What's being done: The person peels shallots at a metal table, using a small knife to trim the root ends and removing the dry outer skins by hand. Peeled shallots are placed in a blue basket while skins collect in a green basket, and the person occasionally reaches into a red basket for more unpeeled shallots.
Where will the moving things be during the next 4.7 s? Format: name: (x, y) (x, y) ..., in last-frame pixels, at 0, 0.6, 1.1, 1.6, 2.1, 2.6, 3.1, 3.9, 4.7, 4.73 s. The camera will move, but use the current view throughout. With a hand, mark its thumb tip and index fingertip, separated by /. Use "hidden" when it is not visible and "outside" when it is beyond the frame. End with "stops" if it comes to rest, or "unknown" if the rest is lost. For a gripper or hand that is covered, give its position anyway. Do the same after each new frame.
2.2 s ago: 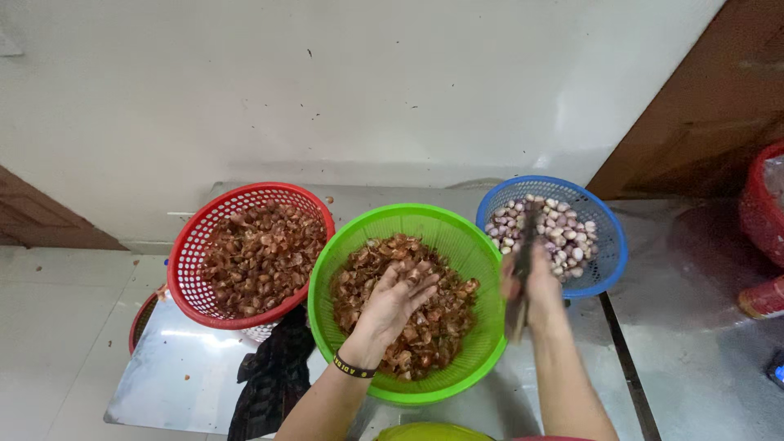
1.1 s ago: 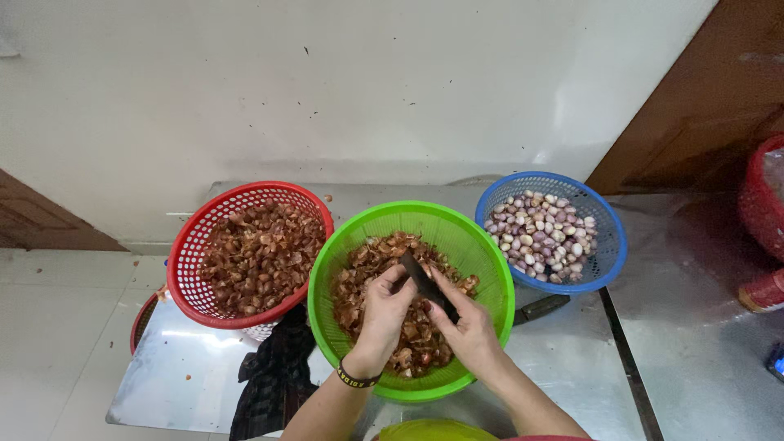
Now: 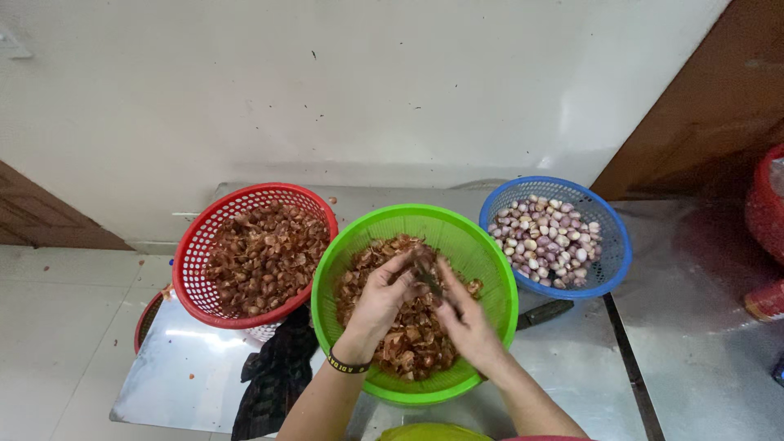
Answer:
small dark-bladed knife: (447, 306) (451, 313) (451, 308) (455, 319) stops
right hand: (439, 304)/(446, 260) (448, 290)/(431, 269) (444, 295)/(440, 263) (453, 293)/(439, 268) (457, 289)/(438, 269) (460, 292)/(443, 273) (452, 293)/(446, 267) (445, 302)/(450, 265) (457, 290)/(444, 267) (456, 291)/(444, 266)

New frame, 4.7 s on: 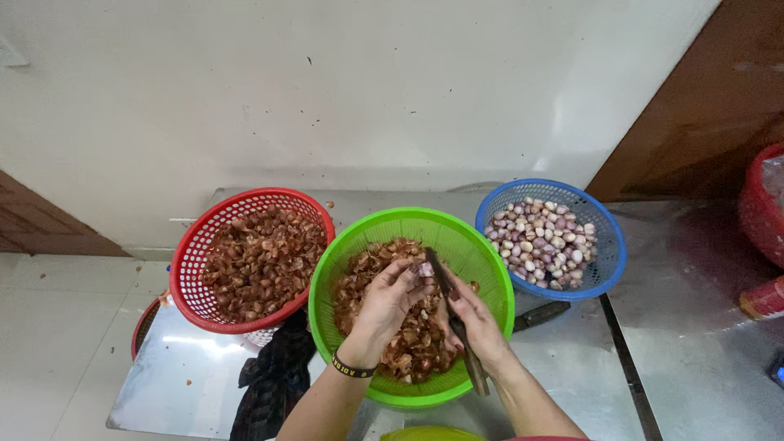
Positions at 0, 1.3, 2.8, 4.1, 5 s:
small dark-bladed knife: (456, 321) (448, 324) (475, 323) (541, 288) (442, 314)
left hand: (410, 270)/(418, 263) (417, 269)/(430, 271) (409, 273)/(406, 257) (280, 280)/(284, 265) (414, 281)/(417, 277)
right hand: (454, 294)/(441, 270) (446, 300)/(435, 271) (460, 296)/(458, 265) (534, 269)/(527, 260) (427, 314)/(429, 274)

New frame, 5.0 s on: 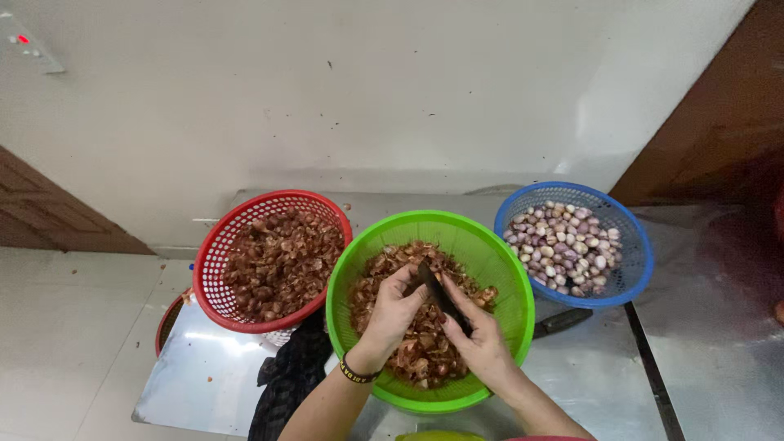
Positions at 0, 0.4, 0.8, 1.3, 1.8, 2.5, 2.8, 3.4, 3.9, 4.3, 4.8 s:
small dark-bladed knife: (459, 318) (461, 320) (483, 318) (466, 321) (465, 325) (470, 327) (473, 326) (479, 326) (474, 330) (480, 328) (482, 328)
small shallot: (415, 272) (441, 267) (435, 266) (437, 269) (431, 270) (436, 272) (438, 272) (441, 275) stops
left hand: (431, 284)/(434, 280) (440, 277)/(447, 260) (432, 266)/(437, 255) (435, 271)/(439, 265) (431, 271)/(433, 259) (434, 276)/(437, 272) (432, 274)/(435, 268) (436, 275)/(440, 268) stops
right hand: (444, 318)/(446, 278) (455, 296)/(450, 268) (474, 285)/(474, 258) (467, 296)/(451, 279) (460, 299)/(445, 273) (465, 296)/(450, 274) (467, 296)/(450, 275) (475, 296)/(451, 276) (469, 304)/(453, 278) (472, 300)/(454, 277) (478, 296)/(454, 288)

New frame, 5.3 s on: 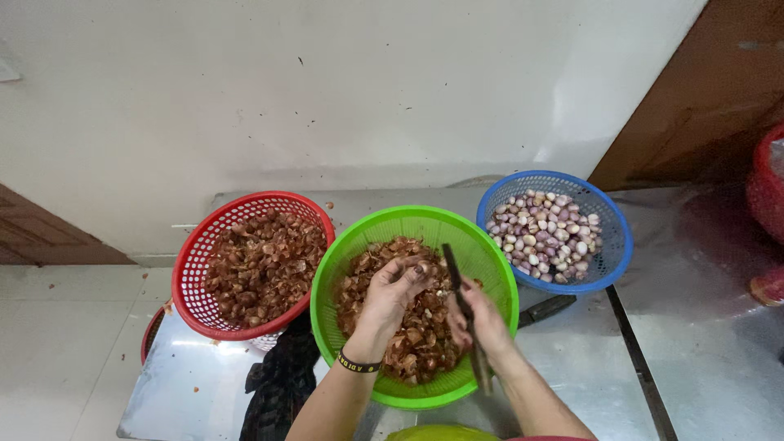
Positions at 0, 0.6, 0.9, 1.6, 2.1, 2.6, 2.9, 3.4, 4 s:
left hand: (417, 268)/(419, 260) (417, 270)/(423, 261) (417, 271)/(427, 266) (420, 275)/(422, 244) (423, 280)/(425, 257) (424, 275)/(427, 268) (429, 276)/(426, 271) (433, 274)/(431, 272) (412, 268)/(422, 260)
right hand: (464, 288)/(451, 266) (457, 287)/(440, 265) (459, 283)/(444, 263) (462, 292)/(448, 265) (454, 299)/(441, 270) (441, 302)/(444, 266) (444, 301)/(445, 267) (469, 285)/(464, 313) (479, 283)/(464, 265)

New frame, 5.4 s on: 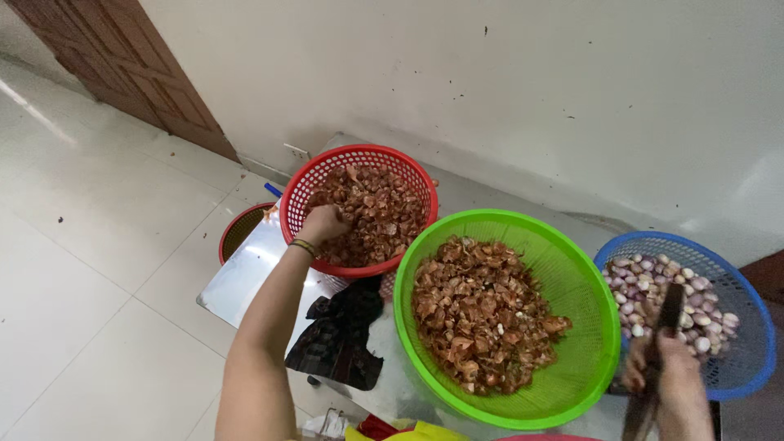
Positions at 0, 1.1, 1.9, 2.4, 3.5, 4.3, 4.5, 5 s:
small dark-bladed knife: (655, 361) (526, 324) (526, 341) (524, 334) (542, 353) (534, 351) (540, 346) (541, 351)
small shallot: hidden (503, 287) (506, 285) (518, 285) stops
left hand: (353, 224)/(347, 220) (503, 286)/(514, 278) (510, 287)/(514, 284) (515, 284)/(517, 282) (514, 292)/(521, 285) stops
right hand: (652, 334)/(643, 325) (510, 313)/(541, 283) (514, 331)/(533, 295) (519, 315)/(531, 289) (544, 333)/(541, 295) (529, 328)/(535, 294) (552, 315)/(532, 346) (548, 323)/(531, 295)

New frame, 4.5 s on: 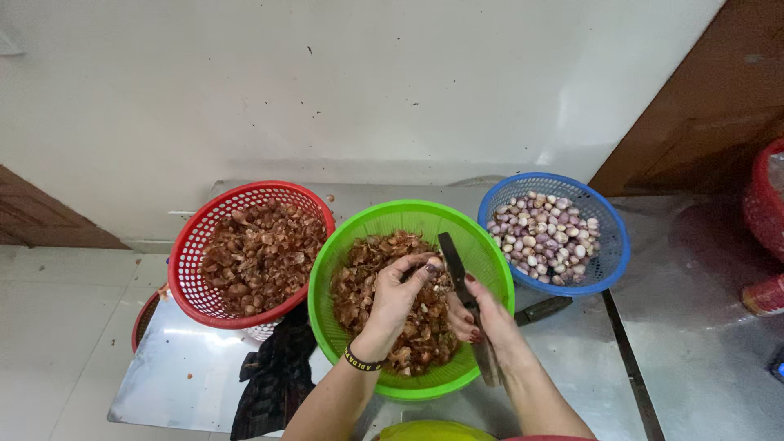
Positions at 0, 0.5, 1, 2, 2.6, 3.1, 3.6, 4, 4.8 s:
right hand: (467, 276)/(462, 310) (464, 285)/(445, 266) (464, 287)/(448, 268) (467, 283)/(444, 278) (471, 285)/(456, 294) (463, 285)/(444, 275) (452, 289)/(442, 264) (458, 284)/(443, 267) (461, 281)/(453, 260)

